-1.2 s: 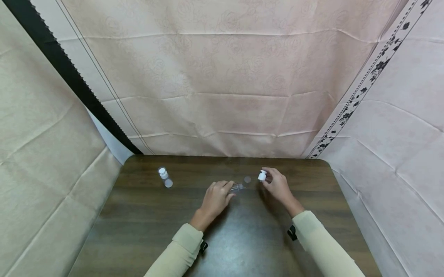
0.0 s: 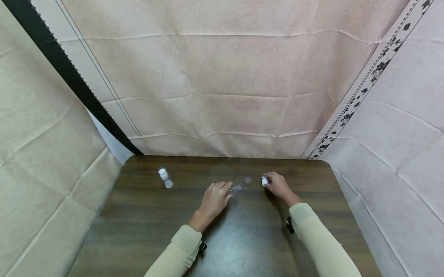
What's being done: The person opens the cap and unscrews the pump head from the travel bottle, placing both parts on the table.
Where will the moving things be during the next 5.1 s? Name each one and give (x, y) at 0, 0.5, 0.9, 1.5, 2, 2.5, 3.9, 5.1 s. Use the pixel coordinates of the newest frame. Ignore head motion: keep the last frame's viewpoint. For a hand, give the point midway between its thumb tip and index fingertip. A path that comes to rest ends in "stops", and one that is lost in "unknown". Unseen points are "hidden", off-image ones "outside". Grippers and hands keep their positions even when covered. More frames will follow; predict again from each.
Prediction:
clear travel bottle: (231, 189) (231, 189) (230, 188) (230, 181) (229, 176) stops
right hand: (262, 180) (263, 180) (262, 179) (265, 180) (264, 180) (265, 183) (261, 200) (256, 197)

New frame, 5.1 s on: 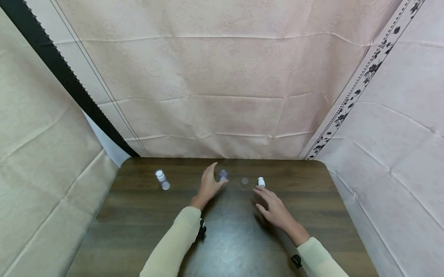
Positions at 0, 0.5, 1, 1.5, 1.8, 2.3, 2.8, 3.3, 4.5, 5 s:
left hand: (221, 171) (215, 174) (205, 177) (192, 181) (184, 185) (168, 189) (159, 186) (161, 180) (162, 181) (167, 182)
right hand: (253, 197) (246, 192) (237, 191) (227, 191) (224, 191) (217, 190) (209, 192) (205, 194) (204, 193) (210, 190)

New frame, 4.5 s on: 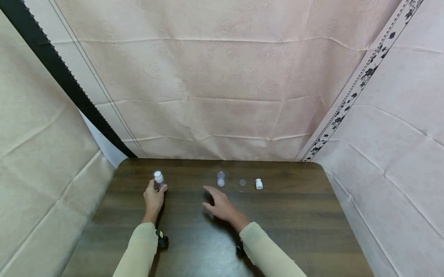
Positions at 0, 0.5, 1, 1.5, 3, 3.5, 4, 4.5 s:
clear travel bottle: (161, 185) (166, 187) (173, 185) (181, 183) (215, 186) (226, 191) (230, 194) (232, 195)
white pump head: (158, 177) (164, 178) (173, 176) (182, 174) (228, 180) (237, 189) (241, 193) (242, 194)
clear plastic cap: (157, 174) (163, 174) (173, 173) (182, 170) (232, 179) (242, 189) (245, 193) (247, 194)
left hand: (160, 182) (165, 183) (173, 182) (182, 181) (218, 186) (226, 191) (228, 194) (229, 194)
right hand: (202, 194) (208, 191) (215, 190) (222, 187) (244, 185) (240, 188) (237, 193) (238, 194)

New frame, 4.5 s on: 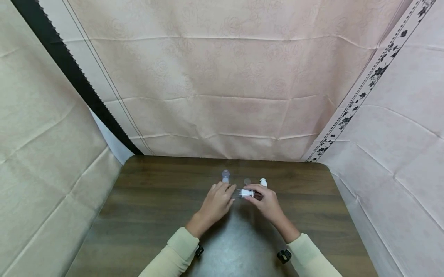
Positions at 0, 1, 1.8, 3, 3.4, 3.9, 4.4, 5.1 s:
clear travel bottle: (237, 194) (237, 197) (226, 197) (221, 195) stops
white pump head: (247, 193) (247, 197) (238, 195) (233, 192) stops
left hand: (234, 192) (236, 197) (228, 198) (223, 195) stops

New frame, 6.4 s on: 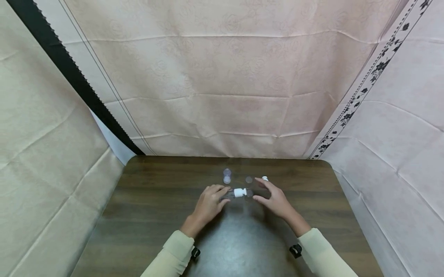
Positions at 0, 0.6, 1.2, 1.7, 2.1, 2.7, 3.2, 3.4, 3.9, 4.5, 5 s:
clear travel bottle: (229, 194) (238, 194) (241, 194) stops
white pump head: (240, 192) (248, 193) (251, 194) (251, 194) (252, 194) (252, 193) stops
left hand: (229, 194) (236, 193) (239, 191) stops

